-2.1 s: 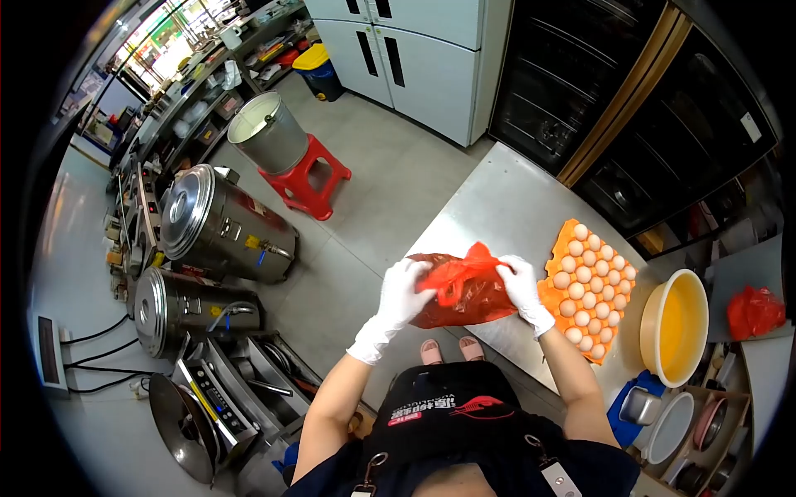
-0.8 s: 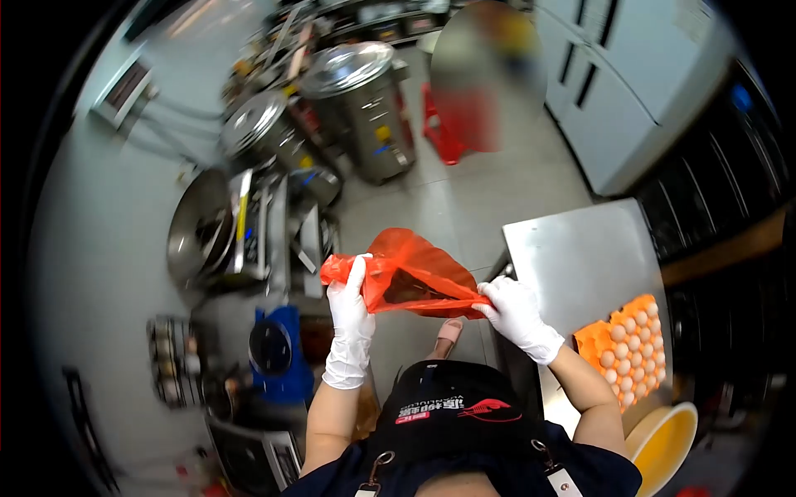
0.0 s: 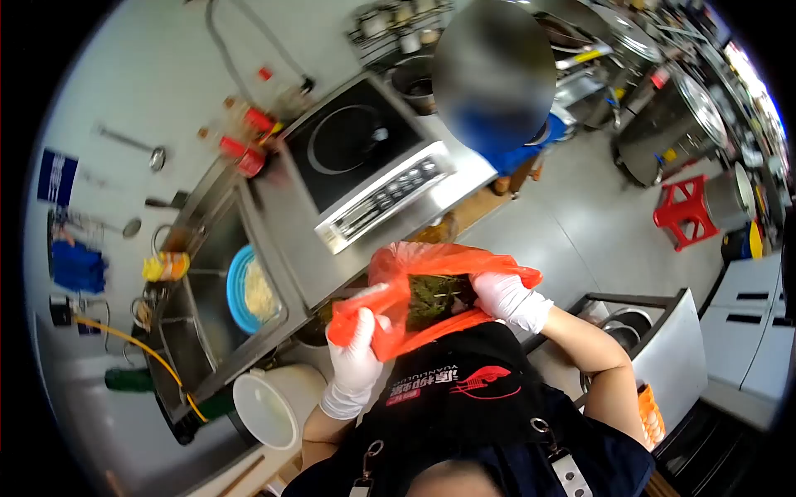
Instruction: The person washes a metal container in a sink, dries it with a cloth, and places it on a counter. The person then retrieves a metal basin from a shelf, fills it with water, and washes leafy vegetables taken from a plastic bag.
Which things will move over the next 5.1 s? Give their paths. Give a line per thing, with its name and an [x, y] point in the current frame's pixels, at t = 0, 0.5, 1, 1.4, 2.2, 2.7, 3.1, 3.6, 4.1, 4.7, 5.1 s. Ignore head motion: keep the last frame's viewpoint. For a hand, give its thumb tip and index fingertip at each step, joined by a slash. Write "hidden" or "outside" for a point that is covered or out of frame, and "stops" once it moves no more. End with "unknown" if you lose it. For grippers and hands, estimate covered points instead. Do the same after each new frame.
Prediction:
red plastic bag: [429, 296] [269, 356] [207, 387] [203, 414] [169, 393] [169, 381] [171, 380] [171, 378] [166, 378] stops
bunch of green and purple leafy stems: [435, 299] [335, 337] [279, 359] [265, 379] [208, 373] [181, 364] [151, 342] [161, 332] [199, 337] stops
left hand: [364, 309]/[369, 289] [224, 393]/[228, 379] [210, 411]/[209, 402] [205, 423]/[203, 414] [166, 406]/[167, 398] [162, 396]/[163, 391] [163, 394]/[164, 388] [168, 398]/[170, 395] [164, 397]/[167, 394] [159, 394]/[161, 388] [163, 391]/[165, 383]
right hand: [479, 297]/[474, 276] [317, 325]/[313, 319] [245, 357]/[246, 354] [231, 390]/[235, 388] [183, 369]/[184, 367] [150, 351]/[151, 347] [121, 324]/[123, 323] [144, 313]/[147, 312] [153, 343]/[154, 340] [207, 364]/[211, 360] [210, 348]/[212, 349]

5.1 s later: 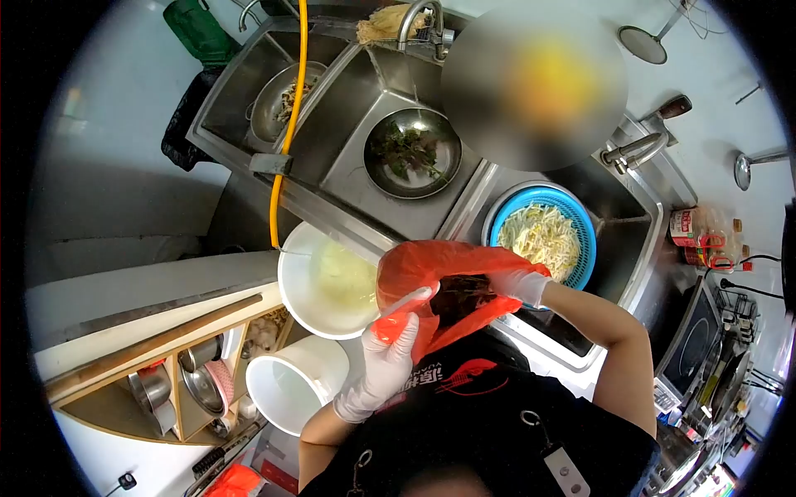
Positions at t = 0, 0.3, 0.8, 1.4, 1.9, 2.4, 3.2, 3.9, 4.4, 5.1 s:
red plastic bag: [448, 291] [456, 292] [456, 286] [456, 296] [454, 295] [447, 293] [447, 288] [466, 302] [582, 352] [709, 404]
long-stemmed leafy sprig: hidden hidden hidden [453, 292] [462, 292] [491, 309] hidden hidden hidden hidden
left hand: [416, 317]/[425, 292] [412, 315]/[420, 293] [410, 319]/[416, 293] [398, 321]/[403, 299] [390, 314]/[394, 291] [363, 305]/[368, 284] [362, 299]/[369, 281] [391, 295]/[393, 278] [644, 339]/[640, 343] [741, 415]/[751, 406]
right hand: [490, 273]/[482, 268] [489, 274]/[480, 269] [494, 248]/[488, 246] [489, 292]/[492, 289] [517, 280]/[516, 279] [627, 283]/[618, 277] [462, 161]/[467, 131] [536, 349]/[562, 273] [612, 410]/[618, 403] [695, 444]/[700, 440]

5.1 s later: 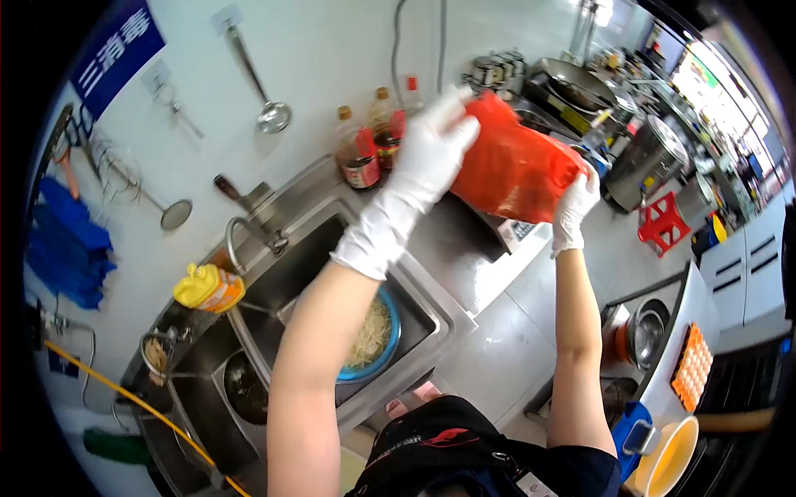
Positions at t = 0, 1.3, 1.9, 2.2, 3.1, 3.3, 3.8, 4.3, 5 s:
red plastic bag: [512, 164] [396, 221] stops
wide stainless steel basin: [246, 388] [246, 390] [249, 390] [261, 387] [230, 395] [219, 393] [213, 390] [207, 387] [202, 387]
bunch of green and purple leafy stems: [254, 388] [254, 388] [254, 388] [254, 388] [244, 386] [242, 391] [234, 378] [234, 381] [224, 383]
left hand: [470, 129]/[467, 102] [264, 416]/[273, 420] [265, 419]/[271, 423] [285, 417]/[289, 419] [249, 426]/[251, 427] [241, 430]/[241, 430] [235, 428]/[235, 426] [230, 422]/[230, 421] [226, 422]/[225, 422]
right hand: [578, 173]/[576, 162] [182, 326]/[185, 335] [184, 330]/[184, 336] [182, 331]/[189, 346] [222, 383]/[220, 362] [219, 403]/[207, 390] [209, 388]/[198, 377] [209, 382]/[201, 378] [209, 391]/[195, 383]

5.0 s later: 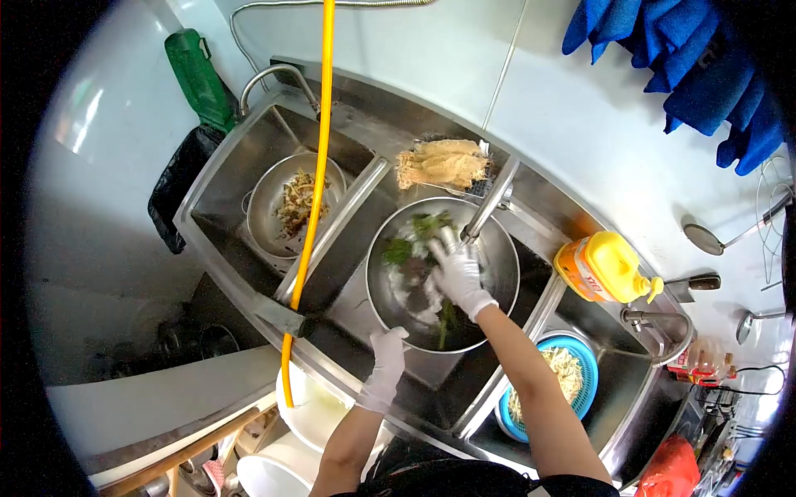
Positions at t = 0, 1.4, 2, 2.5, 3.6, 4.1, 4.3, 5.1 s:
wide stainless steel basin: [442, 275] [432, 275] [427, 270] [427, 268] [433, 268] [420, 272] [425, 276] [415, 271]
bunch of green and purple leafy stems: [429, 263] [437, 262] [447, 278] [440, 270] [452, 254] [431, 272] [434, 277] [435, 265]
left hand: [405, 332]/[396, 320] [398, 334]/[390, 325] [397, 328]/[392, 324] [401, 325]/[396, 325] [401, 323]/[396, 320] [390, 328]/[386, 321] [388, 335]/[385, 327] [384, 332]/[381, 323]
right hand: [431, 277]/[431, 246] [441, 246]/[448, 230] [441, 275]/[459, 237] [447, 298]/[444, 267] [474, 279]/[456, 249] [437, 268]/[440, 250] [416, 274]/[415, 247] [447, 280]/[431, 246]

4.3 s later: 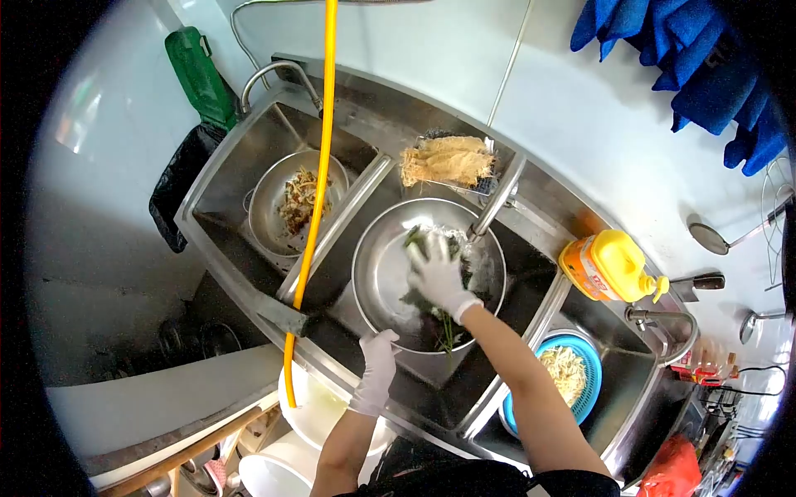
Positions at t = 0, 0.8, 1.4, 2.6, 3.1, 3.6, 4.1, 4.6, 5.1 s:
wide stainless steel basin: [429, 275] [419, 269] [425, 278] [423, 291] [414, 289] [424, 277] [432, 281] [430, 279] [419, 277]
bunch of green and purple leafy stems: [438, 276] [439, 264] [434, 273] [429, 288] [444, 281] [421, 264] [451, 282] [450, 294] [430, 281]
left hand: [392, 334]/[389, 326] [388, 331]/[385, 322] [390, 337]/[388, 332] [391, 352]/[387, 345] [386, 350]/[382, 341] [396, 340]/[390, 331] [399, 340]/[392, 331] [399, 341]/[393, 334] [394, 340]/[387, 326]
right hand: [420, 273]/[419, 245] [451, 279]/[436, 244] [500, 238]/[505, 227] [441, 276]/[464, 243] [440, 279]/[445, 261] [441, 308]/[430, 286] [438, 315]/[447, 279] [437, 288]/[452, 254] [431, 310]/[438, 281]

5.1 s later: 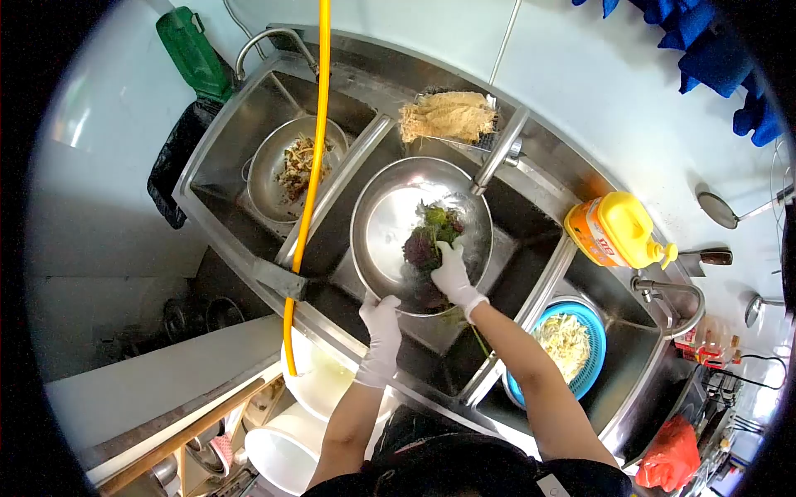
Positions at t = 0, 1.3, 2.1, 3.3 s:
wide stainless steel basin: [420, 236] [429, 282] [401, 301] [441, 326]
bunch of green and purple leafy stems: [432, 241] [510, 307] [550, 333] [447, 331]
left hand: [394, 302]/[388, 287] [344, 296]/[345, 263] [280, 351]/[252, 324] [357, 358]/[360, 342]
right hand: [433, 271]/[440, 241] [512, 304]/[504, 299] [571, 323]/[559, 317] [562, 354]/[568, 326]

